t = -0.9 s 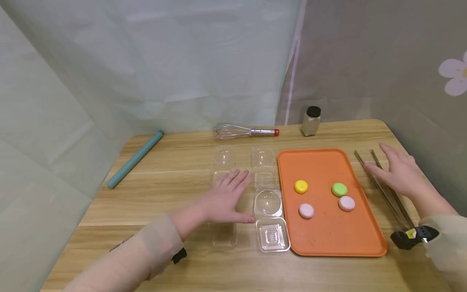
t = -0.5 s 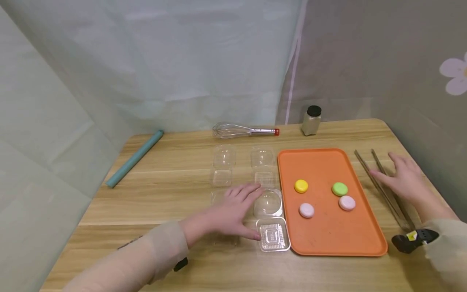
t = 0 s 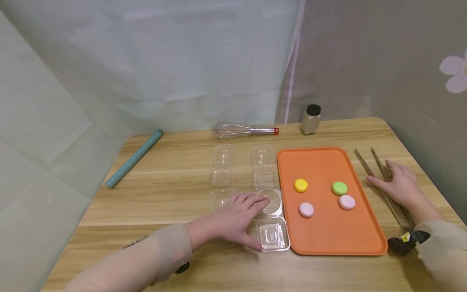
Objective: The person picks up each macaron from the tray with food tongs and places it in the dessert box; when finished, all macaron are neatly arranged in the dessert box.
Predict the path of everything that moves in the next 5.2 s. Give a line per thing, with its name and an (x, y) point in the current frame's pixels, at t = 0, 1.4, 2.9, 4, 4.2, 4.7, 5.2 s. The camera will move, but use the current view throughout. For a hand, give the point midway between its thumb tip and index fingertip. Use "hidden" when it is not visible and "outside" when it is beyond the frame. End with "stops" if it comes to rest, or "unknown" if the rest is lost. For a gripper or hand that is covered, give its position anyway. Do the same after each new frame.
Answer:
metal food tongs: (386, 188) (387, 185) (383, 192) (401, 206) (401, 206) (399, 207) (380, 201)
pink macaron: (347, 202) (347, 202) (347, 202) (347, 202) (347, 202) (342, 203) (324, 198)
left hand: (259, 224) (262, 230) (262, 233) stops
right hand: (373, 168) (371, 171) (351, 191) (369, 208) (368, 209) (362, 209) (344, 204)

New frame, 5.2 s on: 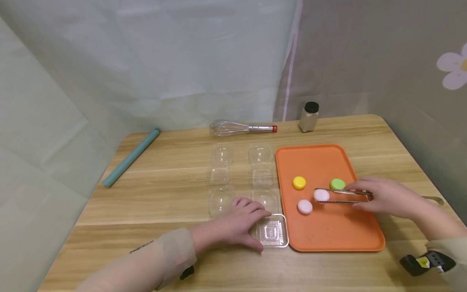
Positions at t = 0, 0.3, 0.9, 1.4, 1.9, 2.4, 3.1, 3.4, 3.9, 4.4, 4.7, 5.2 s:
metal food tongs: (378, 198) (356, 196) (331, 207) (322, 212) (322, 214) (321, 215) (324, 217) (330, 215) (346, 212) (357, 207) (364, 203) (385, 195)
pink macaron: (322, 195) (302, 199) (281, 218) (274, 226) (273, 228) stops
left hand: (260, 233) (260, 233) (261, 232) (261, 232) (261, 232) (261, 232) (261, 232) (261, 232) (261, 231) (254, 222) (246, 224) (230, 226)
right hand: (342, 202) (322, 202) (301, 218) (294, 224) (292, 227) (288, 230) (290, 229) (298, 226) (310, 222) (322, 213) (328, 208) (348, 196)

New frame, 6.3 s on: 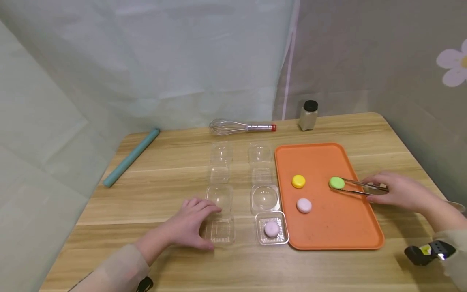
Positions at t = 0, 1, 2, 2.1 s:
metal food tongs: (395, 195) (348, 187) (289, 196) (286, 197)
green macaron: (336, 183) (294, 185) (242, 208) (240, 210)
right hand: (357, 193) (315, 191) (263, 205) (261, 206)

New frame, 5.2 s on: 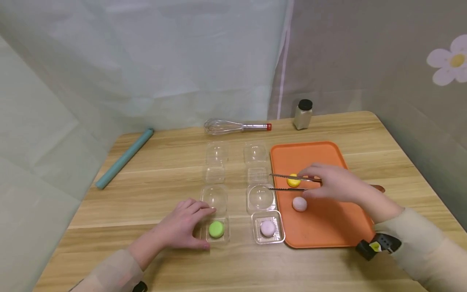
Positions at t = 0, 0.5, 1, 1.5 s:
metal food tongs: hidden (344, 180) (353, 185) (356, 192)

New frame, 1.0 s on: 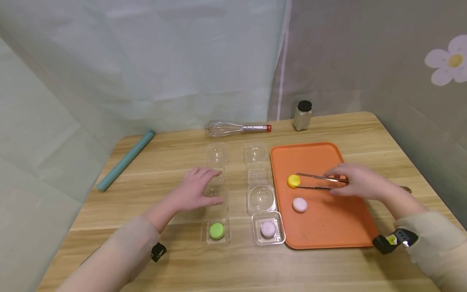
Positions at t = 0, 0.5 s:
left hand: (213, 186) (222, 173)

